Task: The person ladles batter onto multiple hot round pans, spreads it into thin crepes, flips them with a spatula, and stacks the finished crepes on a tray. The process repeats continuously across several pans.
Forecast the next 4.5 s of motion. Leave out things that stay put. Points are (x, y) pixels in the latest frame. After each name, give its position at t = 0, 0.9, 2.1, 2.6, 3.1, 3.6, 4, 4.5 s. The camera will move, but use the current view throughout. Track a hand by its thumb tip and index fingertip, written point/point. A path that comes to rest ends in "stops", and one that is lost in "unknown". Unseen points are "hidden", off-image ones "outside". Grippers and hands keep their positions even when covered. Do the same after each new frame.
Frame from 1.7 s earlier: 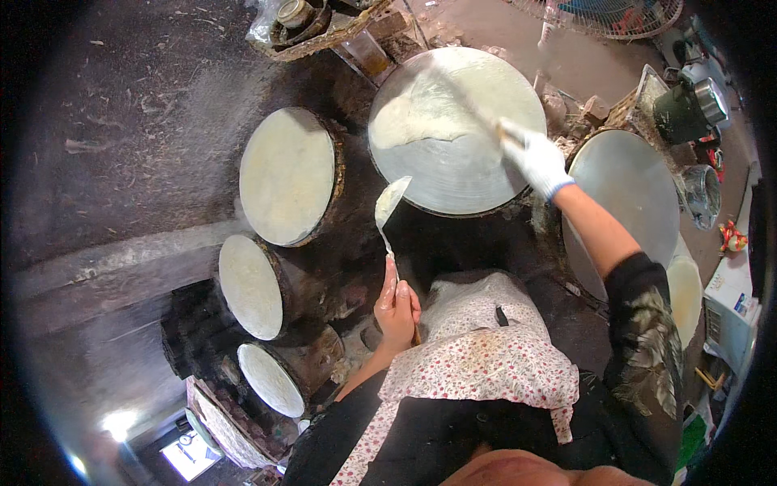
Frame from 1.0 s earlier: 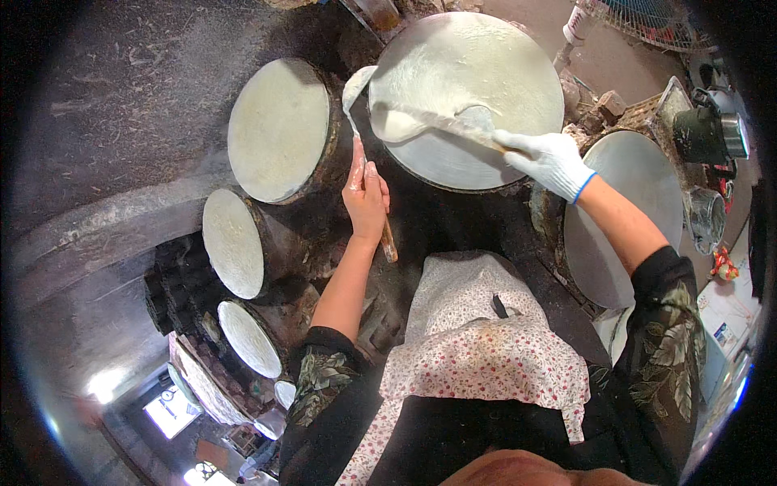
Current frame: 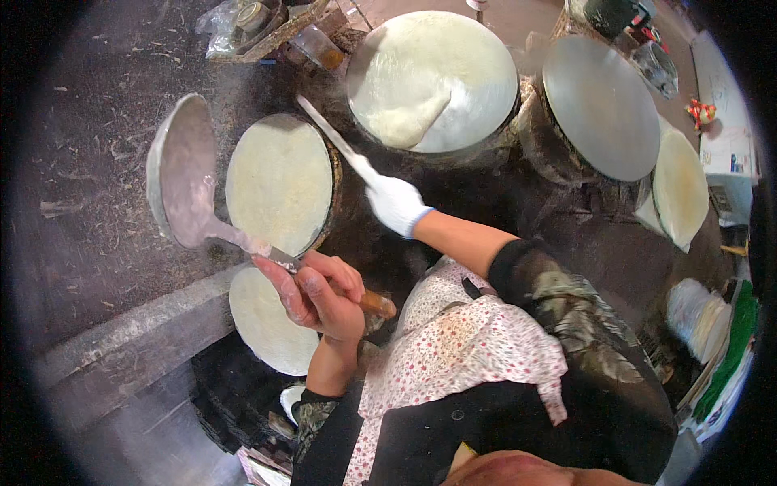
metal ladle with wooden handle: (249, 243) (302, 234) (411, 174) (398, 184) (412, 119) (430, 139) (376, 170) (447, 142)
long flat spatula with wooden handle: (338, 141) (423, 141) (466, 79) (479, 88) (490, 97) (456, 108) (459, 126) (473, 135)
left hand: (301, 276)/(243, 248) (331, 271)/(302, 237) (441, 225)/(402, 183) (414, 221)/(388, 186) (414, 119)/(404, 103) (420, 130)/(418, 144) (362, 178)/(369, 171) (425, 139)/(430, 149)
right hand: (373, 191)/(355, 154) (427, 170)/(427, 138) (499, 132)/(489, 106) (495, 130)/(494, 119) (511, 147)/(511, 127) (495, 149)/(489, 132) (490, 178)/(489, 158) (485, 170)/(480, 142)

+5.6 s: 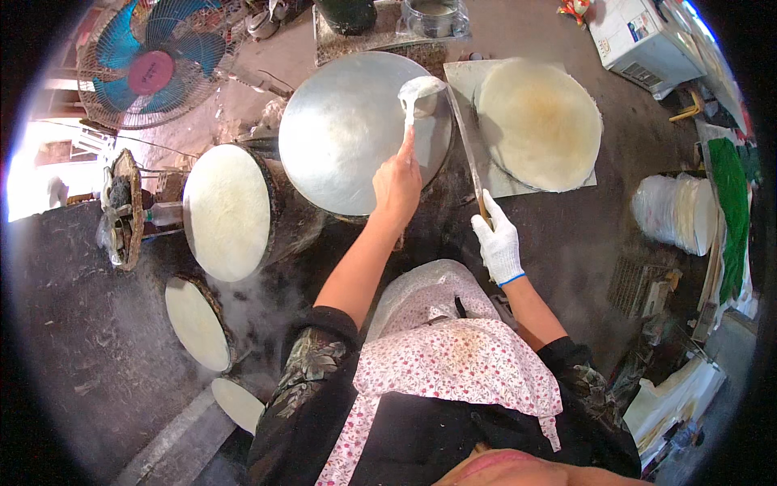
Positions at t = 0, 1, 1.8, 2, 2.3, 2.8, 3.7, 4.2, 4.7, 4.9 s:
metal ladle with wooden handle: (410, 119) (256, 246) (283, 258) (290, 266) (312, 271) (341, 274) (351, 287) (290, 233) (330, 252) (310, 279)
long flat spatula with wooden handle: (467, 152) (419, 124) (348, 106) (403, 87) (364, 114) (372, 104) (338, 155) (361, 179) (392, 178) (419, 151)
left hand: (408, 155)/(408, 126) (266, 262)/(262, 236) (295, 284)/(296, 260) (308, 285)/(308, 262) (334, 288)/(335, 271) (362, 292)/(363, 275) (371, 304)/(370, 289) (305, 243)/(289, 233) (350, 283)/(332, 264) (330, 308)/(310, 289)
right hand: (477, 223)/(486, 195) (411, 161)/(420, 145) (389, 146)/(388, 134) (410, 128)/(410, 117) (407, 131)/(404, 124) (402, 128)/(394, 118) (402, 153)/(390, 148) (419, 161)/(407, 153) (467, 182)/(450, 168) (481, 197)/(468, 170)

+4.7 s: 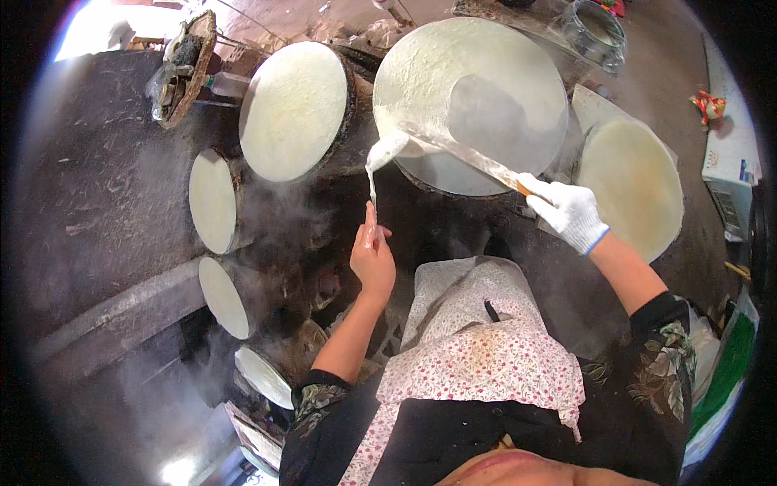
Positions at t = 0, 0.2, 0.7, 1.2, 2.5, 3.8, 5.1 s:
metal ladle with wooden handle: (373, 192) (342, 210) (214, 242) (262, 249) (339, 289) (376, 281) (341, 273)
long flat spatula with wooden handle: (467, 156) (507, 147) (374, 114) (420, 166) (464, 164) (528, 160) (521, 132)
left hand: (376, 231)/(369, 204) (347, 247)/(338, 220) (237, 264)/(223, 237) (270, 270)/(267, 246) (347, 317)/(344, 292) (384, 313)/(379, 286) (346, 301)/(343, 276)
right hand: (534, 201)/(526, 179) (539, 223)/(542, 192) (374, 172)/(384, 136) (408, 193)/(422, 161) (479, 224)/(482, 196) (524, 213)/(537, 187) (510, 186)/(520, 169)

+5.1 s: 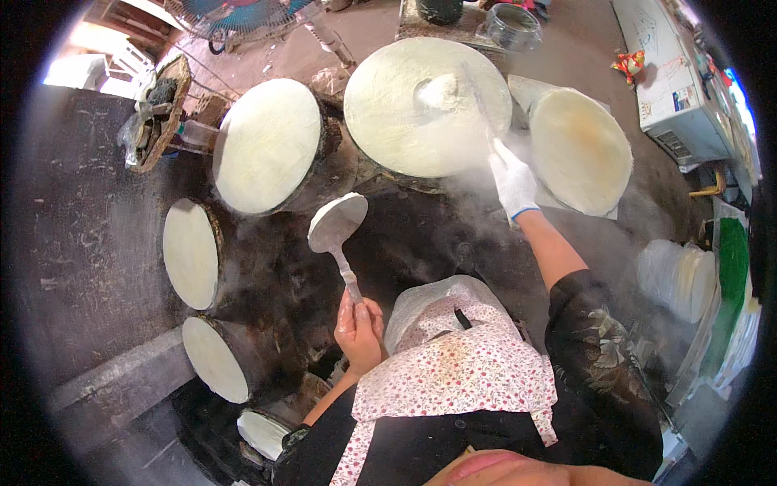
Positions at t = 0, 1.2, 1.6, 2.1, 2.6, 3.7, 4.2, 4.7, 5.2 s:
metal ladle with wooden handle: (348, 275) (356, 168) (390, 195) (316, 217) (298, 282) (402, 483) (451, 485) outside outside
long flat spatula with wooden handle: (482, 112) (437, 144) (448, 154) (483, 108) (462, 189) (308, 394) (332, 481) outside (239, 435)
large thin crepe with browned center: hidden hidden hidden hidden hidden outside outside (366, 477) (277, 452)
left hand: (360, 303)/(351, 279) (356, 181)/(354, 155) (389, 189)/(392, 180) (316, 208)/(321, 205) (291, 286)/(297, 268) (403, 484)/(402, 483) outside/(448, 485) outside outside
right hand: (485, 159)/(489, 145) (481, 185)/(478, 168) (475, 196)/(475, 178) (509, 178)/(499, 154) (477, 225)/(479, 206) (364, 386)/(334, 380) (334, 465)/(334, 462) (343, 483)/(341, 485) (249, 421)/(242, 414)

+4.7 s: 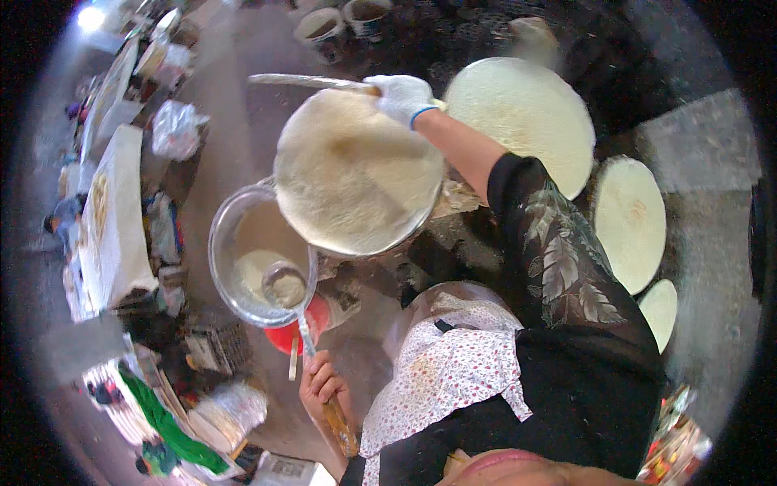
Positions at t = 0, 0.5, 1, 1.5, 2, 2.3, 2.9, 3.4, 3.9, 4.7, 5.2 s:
metal ladle with wooden handle: (308, 346) (343, 289) (401, 263) (373, 264) (355, 317) (449, 384) (485, 484) outside outside (273, 319) (330, 342)
long flat spatula with wooden handle: (316, 83) (575, 69) (564, 55) (618, 85) (678, 427) outside outside (432, 472) (481, 468) (487, 255) (479, 242)
large thin crepe with browned center: (358, 168) (532, 122) (531, 121) (567, 127) (596, 395) outside outside outside outside hidden hidden
large thin pale crepe: (522, 119) (522, 119) (524, 128) (558, 129) (592, 370) (522, 474) outside outside hidden hidden hidden
left hand: (302, 360)/(305, 361) (332, 310)/(335, 321) (385, 287)/(392, 296) (355, 284)/(369, 274) (341, 326)/(363, 308) (428, 392)/(447, 381) outside/(487, 483) outside outside (266, 323)/(257, 339) (316, 351)/(317, 367)
right hand: (373, 99)/(369, 82) (575, 120)/(582, 115) (577, 94)/(580, 95) (612, 124)/(613, 119) (614, 436)/(617, 434) outside outside (401, 479)/(406, 483) (439, 474)/(457, 476) (455, 312)/(473, 294) (476, 311)/(489, 280)

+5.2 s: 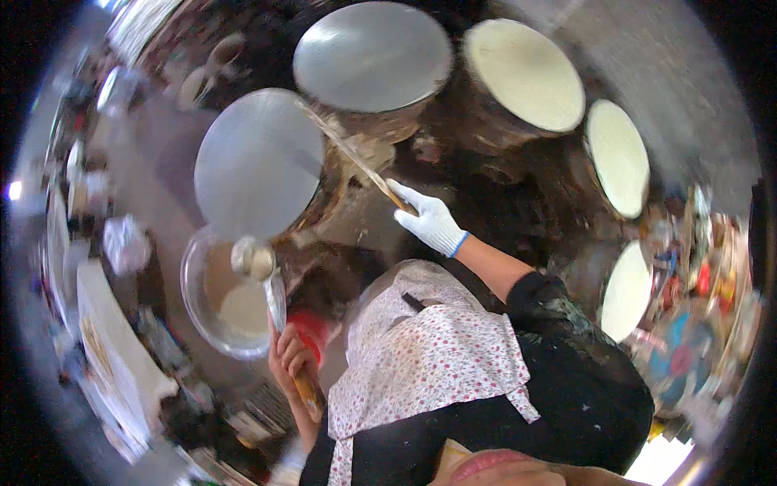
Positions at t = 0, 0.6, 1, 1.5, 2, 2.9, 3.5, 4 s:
metal ladle with wooden handle: (277, 313) (234, 318) (255, 313) (212, 363) (208, 397) (181, 247) (266, 155) (171, 174)
long flat spatula with wooden handle: (354, 156) (240, 301) (240, 301) (213, 355) (177, 389) (235, 173) (316, 142) (272, 159)
left hand: (271, 329)/(275, 342) (241, 321)/(231, 314) (258, 318)/(254, 311) (206, 363)/(212, 367) (204, 395)/(208, 405) (176, 255)/(177, 262) (274, 183)/(269, 161) (187, 181)/(172, 166)
right hand: (396, 217)/(389, 183) (274, 312)/(267, 296) (265, 307)/(260, 297) (253, 370)/(239, 352) (239, 400)/(213, 392) (299, 250)/(283, 209) (362, 204)/(351, 172) (292, 205)/(301, 185)

